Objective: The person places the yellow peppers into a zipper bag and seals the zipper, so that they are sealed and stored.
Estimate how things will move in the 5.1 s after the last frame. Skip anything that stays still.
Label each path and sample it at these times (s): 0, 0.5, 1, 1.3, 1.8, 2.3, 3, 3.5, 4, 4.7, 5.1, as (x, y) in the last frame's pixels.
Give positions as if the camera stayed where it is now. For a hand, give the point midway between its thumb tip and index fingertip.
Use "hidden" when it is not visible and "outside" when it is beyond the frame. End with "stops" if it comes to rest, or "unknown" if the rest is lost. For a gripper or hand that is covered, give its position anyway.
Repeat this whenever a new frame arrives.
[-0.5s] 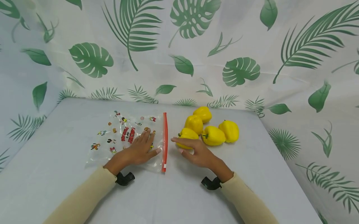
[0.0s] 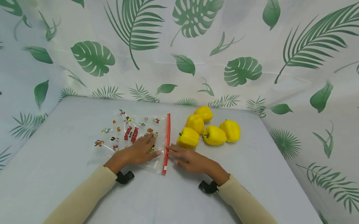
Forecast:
left hand: (164, 145) (166, 149) (165, 150) (166, 151) (165, 153) (167, 151) (165, 151) (166, 153) (166, 152) (162, 145) (162, 143)

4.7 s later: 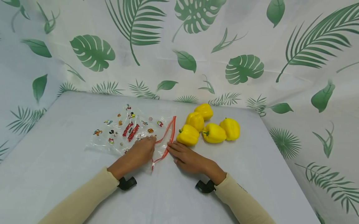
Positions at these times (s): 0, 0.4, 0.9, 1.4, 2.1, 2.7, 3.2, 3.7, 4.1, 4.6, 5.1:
clear printed zipper bag with red seal: (132, 135) (132, 133) (133, 135) (140, 128) (147, 128) (152, 128) (153, 129) (155, 129) (155, 131) (156, 127) (156, 125)
yellow bell pepper: (188, 135) (188, 135) (188, 135) (188, 135) (188, 135) (188, 135) (188, 135) (188, 134) (189, 133) (194, 126) (199, 120)
left hand: (162, 142) (161, 140) (161, 145) (157, 135) (153, 128) (152, 127) (150, 129) (151, 129) (153, 130) (154, 125) (155, 123)

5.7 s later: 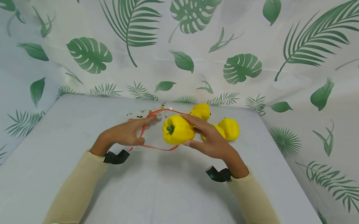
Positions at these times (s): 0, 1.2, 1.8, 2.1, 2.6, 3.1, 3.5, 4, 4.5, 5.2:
yellow bell pepper: (178, 130) (170, 137) (172, 137) (171, 139) (168, 138) (157, 126) (151, 122) (150, 124) stops
right hand: (189, 129) (177, 135) (179, 136) (178, 137) (178, 138) (180, 135) (179, 134) (197, 125) (212, 120) (218, 126)

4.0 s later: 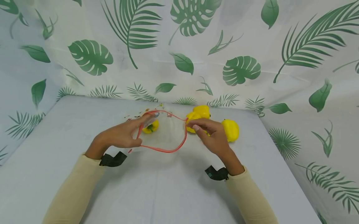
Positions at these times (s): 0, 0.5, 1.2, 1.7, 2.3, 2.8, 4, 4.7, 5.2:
yellow bell pepper: (213, 134) (213, 134) (213, 134) (211, 135) (209, 134) (207, 131) (200, 121) (179, 135) (172, 141)
right hand: (197, 126) (211, 121) (218, 128) (216, 131) (215, 130) (214, 127) (214, 120) (193, 133) (183, 140)

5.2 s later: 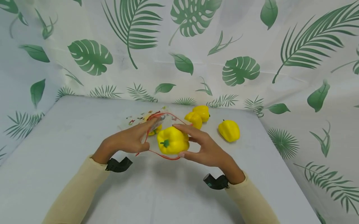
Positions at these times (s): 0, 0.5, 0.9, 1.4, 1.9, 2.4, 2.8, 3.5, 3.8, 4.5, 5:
clear printed zipper bag with red seal: (154, 136) (156, 135) (156, 135) (156, 129) (157, 129) (161, 130) (162, 132) stops
yellow bell pepper: (154, 128) (153, 124) (153, 124) (150, 119) (150, 119) (154, 123) (158, 125) stops
yellow bell pepper: (173, 141) (176, 138) (175, 140) (167, 139) (160, 137) (156, 135) (156, 137) stops
right hand: (183, 140) (181, 138) (180, 140) (182, 139) (181, 139) (184, 135) (200, 121) (201, 117) (201, 117) (201, 120) (202, 120)

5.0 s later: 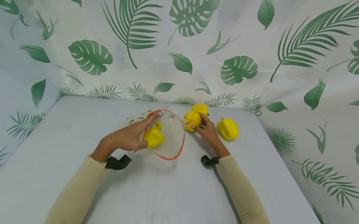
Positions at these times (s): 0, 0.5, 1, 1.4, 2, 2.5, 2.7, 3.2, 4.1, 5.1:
yellow bell pepper: (158, 125) (159, 125) (160, 125) (159, 124) (158, 125) (159, 125) (159, 125) (159, 126) (149, 118) (149, 118)
yellow bell pepper: (192, 121) (192, 121) (195, 120) (198, 115) (201, 114) (192, 120) (187, 124) (173, 136) (173, 134) (175, 133)
right hand: (201, 119) (201, 119) (204, 118) (209, 114) (213, 113) (205, 119) (201, 122) (186, 133) stops

